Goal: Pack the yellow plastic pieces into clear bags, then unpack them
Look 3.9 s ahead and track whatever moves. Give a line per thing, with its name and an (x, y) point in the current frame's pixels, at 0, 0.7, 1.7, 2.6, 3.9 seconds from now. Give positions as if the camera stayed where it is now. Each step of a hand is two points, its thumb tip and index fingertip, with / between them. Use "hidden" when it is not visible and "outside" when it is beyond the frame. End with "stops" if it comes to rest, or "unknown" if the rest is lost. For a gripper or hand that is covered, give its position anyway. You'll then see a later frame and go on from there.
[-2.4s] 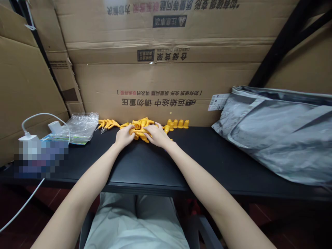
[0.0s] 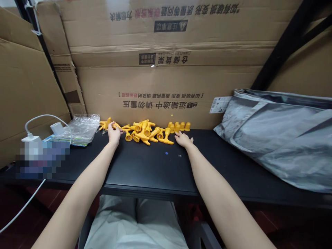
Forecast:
yellow plastic handle with metal screw: (114, 126) (111, 120) (111, 124) hidden hidden
yellow T-shaped plastic piece: (167, 138) (167, 138) (167, 138) (164, 138) (143, 127)
left hand: (117, 127)/(115, 121) (110, 124)/(113, 121) (117, 124)/(112, 120) (127, 132)/(131, 131) (136, 132)/(138, 125)
right hand: (175, 135)/(174, 132) (175, 135)/(174, 132) (175, 135)/(174, 133) (164, 135)/(164, 130) (146, 127)/(147, 125)

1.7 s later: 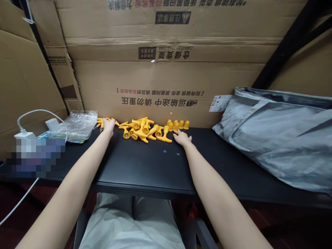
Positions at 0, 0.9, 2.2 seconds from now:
yellow T-shaped plastic piece: (164, 136) (163, 136) (142, 125)
left hand: (115, 121)/(110, 118) (125, 130)/(129, 129) (134, 130)/(136, 123)
right hand: (174, 134)/(173, 131) (162, 133)/(163, 128) (145, 124)/(146, 123)

